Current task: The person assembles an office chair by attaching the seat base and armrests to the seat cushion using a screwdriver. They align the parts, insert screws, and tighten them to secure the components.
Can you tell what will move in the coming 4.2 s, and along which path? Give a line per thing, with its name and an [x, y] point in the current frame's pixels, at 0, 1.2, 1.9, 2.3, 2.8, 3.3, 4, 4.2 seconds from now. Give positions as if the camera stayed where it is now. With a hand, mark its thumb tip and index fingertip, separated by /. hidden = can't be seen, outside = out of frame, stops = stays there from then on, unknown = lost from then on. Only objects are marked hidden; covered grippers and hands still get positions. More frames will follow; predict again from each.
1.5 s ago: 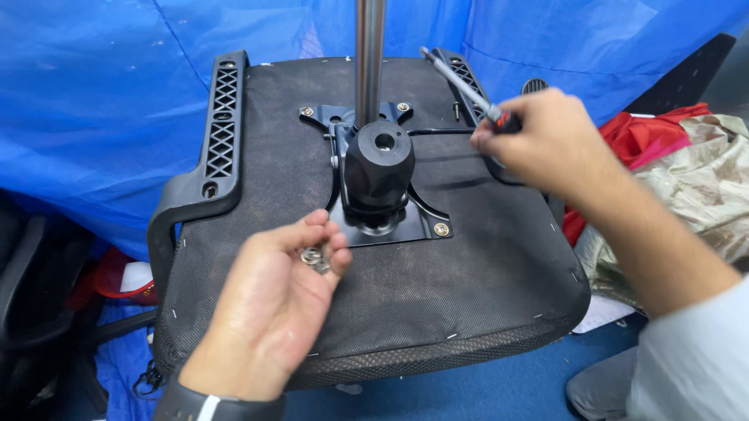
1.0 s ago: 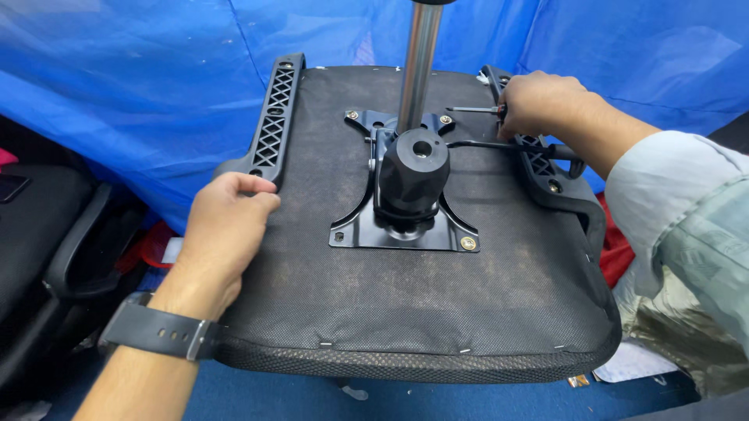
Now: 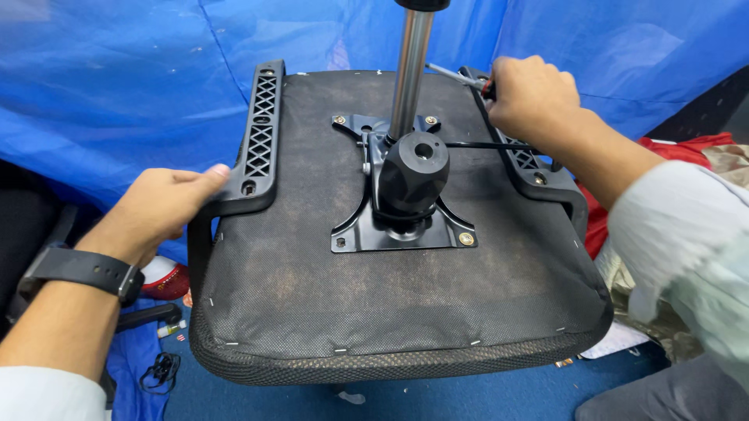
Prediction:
screwdriver with black and red handle: [482, 85] [390, 208] [394, 222] [389, 233] [374, 270] [374, 271] [357, 190] [353, 177]
black office chair with armrests: [398, 214] [418, 196] [416, 180] [423, 177] [429, 180] [432, 182] [420, 180] [423, 185]
metal screw: hidden [379, 245] hidden hidden hidden hidden [349, 205] [338, 199]
handful of small metal washers and fasteners: hidden [223, 289] hidden hidden hidden hidden [268, 264] [273, 264]
left hand: [228, 176]/[223, 195] [286, 238]/[259, 265] [298, 236]/[295, 247] [312, 235]/[305, 237] [297, 238]/[297, 232] [293, 218]/[308, 228] [287, 218]/[299, 235] [278, 207]/[309, 245]
right hand: [495, 103]/[502, 91] [367, 231]/[404, 228] [383, 236]/[406, 221] [377, 242]/[402, 232] [378, 271]/[393, 254] [375, 269]/[390, 253] [346, 211]/[353, 198] [340, 204]/[343, 193]

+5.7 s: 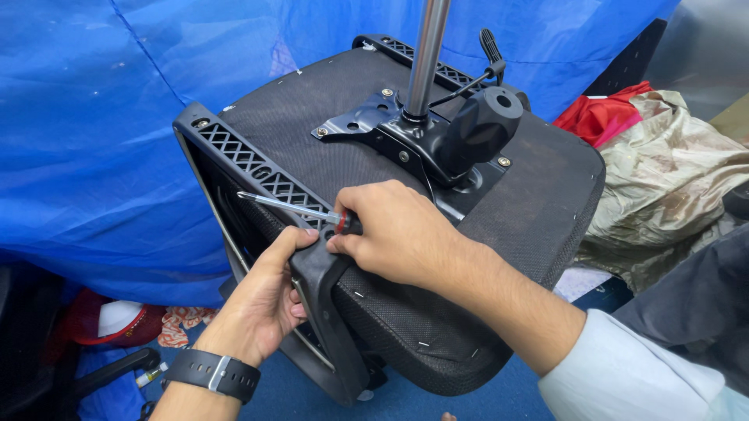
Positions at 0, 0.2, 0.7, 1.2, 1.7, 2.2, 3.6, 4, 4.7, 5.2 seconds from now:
screwdriver with black and red handle: [335, 219] [329, 220] [340, 232] [348, 226] [341, 226] [346, 230] [415, 151] [414, 146] [394, 154] [396, 150]
black office chair with armrests: [415, 191] [421, 190] [463, 181] [484, 186] [471, 189] stops
metal screw: [329, 236] hidden hidden hidden hidden hidden [355, 248] stops
left hand: [311, 232]/[320, 255] [308, 232]/[317, 254] [312, 241]/[329, 247] [313, 236]/[333, 243] [316, 231]/[330, 268] [325, 234]/[285, 253] [355, 257]/[343, 247] [358, 258]/[345, 246] stops
right hand: [333, 247]/[348, 230] [321, 245]/[335, 219] [357, 244]/[351, 229] [358, 249]/[352, 237] [353, 258]/[351, 240] [351, 256]/[355, 238] [395, 147]/[407, 83] [386, 143]/[405, 77] [363, 107]/[351, 31] [368, 70]/[340, 82]

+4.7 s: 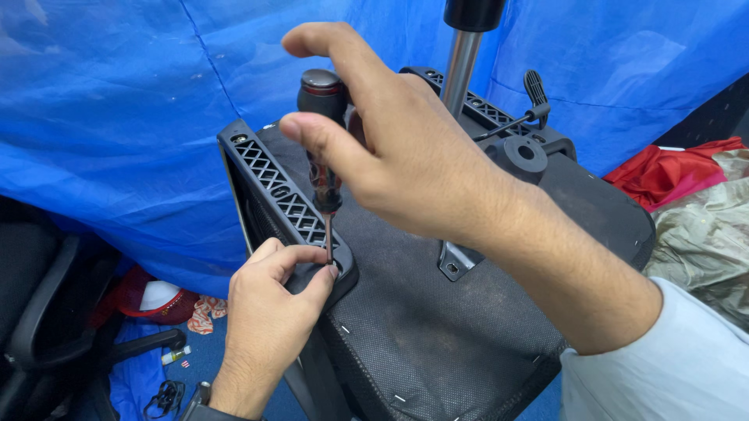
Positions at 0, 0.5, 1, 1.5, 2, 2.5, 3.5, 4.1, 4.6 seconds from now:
screwdriver with black and red handle: [325, 175] [331, 171] [314, 179] [301, 182] [305, 180] [309, 176] [300, 182] [309, 184] [318, 175]
right hand: [284, 128]/[294, 55] [291, 93]/[286, 101] [291, 75]/[275, 88] [304, 72]/[245, 82] [313, 72]/[258, 98] [308, 46]/[257, 87] [299, 71]/[255, 108] [303, 84]/[292, 97] [306, 84]/[298, 98]

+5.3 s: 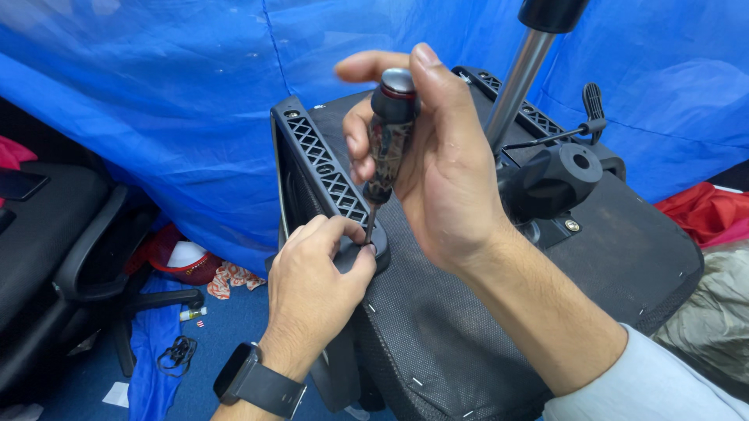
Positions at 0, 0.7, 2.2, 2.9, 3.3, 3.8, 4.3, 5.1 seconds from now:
screwdriver with black and red handle: [384, 166] [368, 172] [373, 168] [386, 173] [382, 172] [373, 171] stops
metal screw: [367, 244] [371, 247] [372, 248] [370, 255] [370, 253] [369, 254] [365, 259] [362, 259]
right hand: [418, 45]/[349, 88] [359, 79]/[339, 102] [381, 77]/[351, 98] [376, 71]/[370, 95] [388, 83]/[372, 99] [367, 82]/[362, 95] [375, 83]/[373, 100] [401, 73]/[339, 101]

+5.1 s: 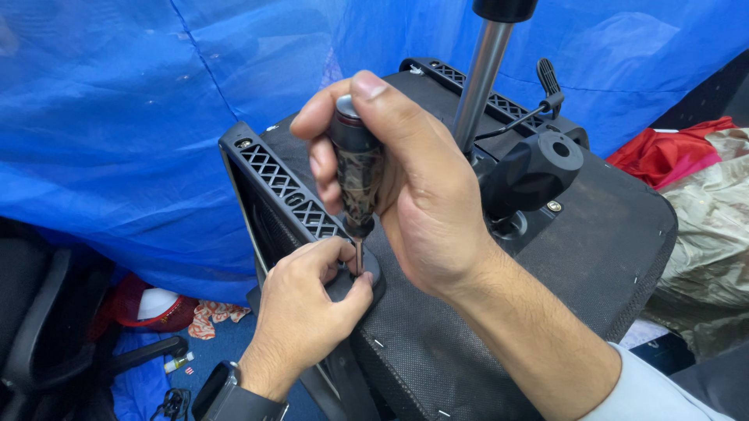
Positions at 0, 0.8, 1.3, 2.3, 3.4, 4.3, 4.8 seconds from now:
screwdriver with black and red handle: [358, 189] [370, 197] [365, 201] [378, 189] [375, 213] [376, 193] [381, 193]
metal screw: [359, 275] [364, 272] [365, 271] [364, 271] [368, 273] [382, 275] [383, 273]
left hand: [367, 278]/[348, 269] [368, 279]/[351, 264] [376, 274]/[353, 268] [366, 277]/[348, 272] [345, 261]/[329, 254] [351, 251]/[335, 294] [350, 251]/[333, 294]
right hand: [372, 81]/[308, 123] [349, 114]/[349, 108] [337, 115]/[339, 116] [373, 90]/[333, 123] [357, 190]/[391, 153] [317, 146]/[326, 122] [330, 122]/[331, 114]

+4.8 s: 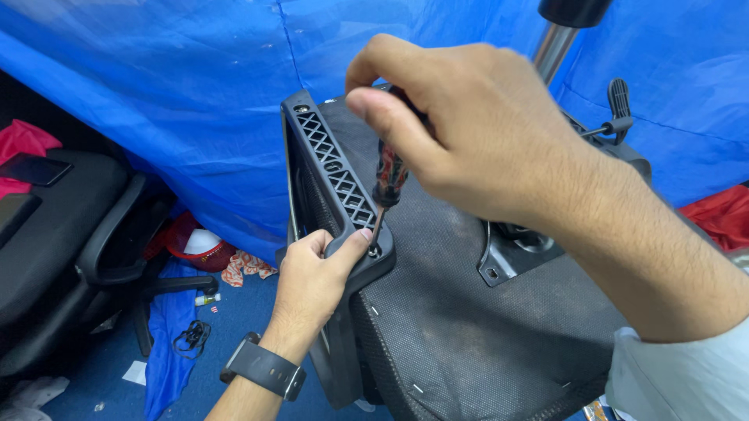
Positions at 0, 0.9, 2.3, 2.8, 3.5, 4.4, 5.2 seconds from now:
screwdriver with black and red handle: [390, 175] [377, 157] [372, 162] [366, 163] [364, 163] [367, 168] [363, 163]
metal screw: [373, 251] [351, 246] [347, 250] [341, 251] [340, 252] stops
right hand: [352, 96]/[360, 91] [419, 37]/[359, 93] [368, 40]/[379, 89] [372, 71]/[375, 92] [371, 54]/[337, 98] [375, 76]/[372, 96] [388, 52]/[337, 88]

